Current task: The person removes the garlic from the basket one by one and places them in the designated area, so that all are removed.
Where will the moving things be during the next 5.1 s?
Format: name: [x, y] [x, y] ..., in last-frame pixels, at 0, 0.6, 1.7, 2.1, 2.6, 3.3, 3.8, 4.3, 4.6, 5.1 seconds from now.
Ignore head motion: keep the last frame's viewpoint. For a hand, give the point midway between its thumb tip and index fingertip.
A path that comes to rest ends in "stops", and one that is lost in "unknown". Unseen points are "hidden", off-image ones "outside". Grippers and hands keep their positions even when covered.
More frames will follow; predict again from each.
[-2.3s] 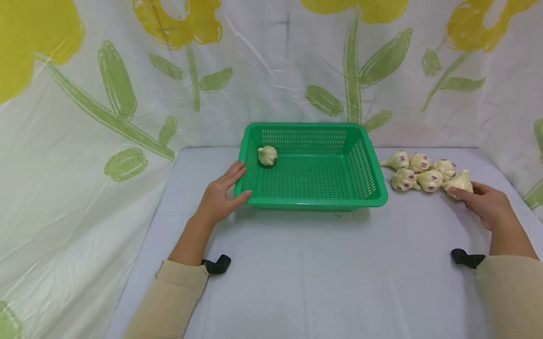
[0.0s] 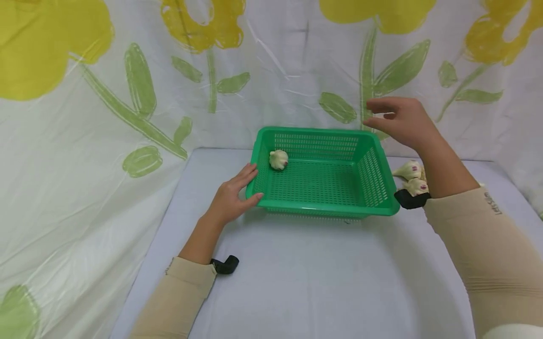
white garlic bulb: [279, 160] [279, 160] [279, 160] [279, 160] [279, 160] [276, 167] [275, 167] [276, 166] [276, 165] [275, 150]
right hand: [363, 111] [302, 116] [274, 125] [274, 143] [273, 153] [273, 161] [272, 165] [275, 165] [275, 164] [272, 151]

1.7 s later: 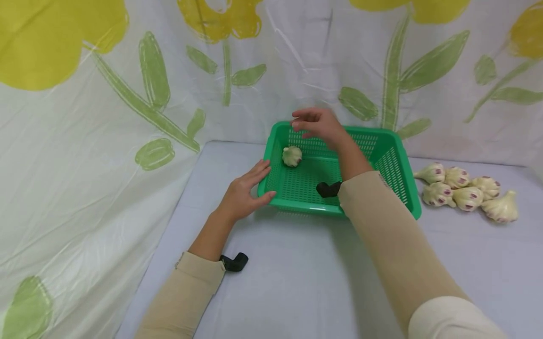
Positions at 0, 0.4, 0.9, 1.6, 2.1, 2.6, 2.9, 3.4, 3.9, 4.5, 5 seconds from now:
white garlic bulb: [292, 156] [292, 156] [292, 156] [290, 165] [289, 164] [290, 163] [290, 162] [289, 146] [299, 130] [367, 108] [439, 137]
right hand: [290, 121] [288, 139] [287, 150] [286, 158] [286, 163] [288, 162] [289, 161] [287, 148] [296, 132] [367, 113] [440, 142]

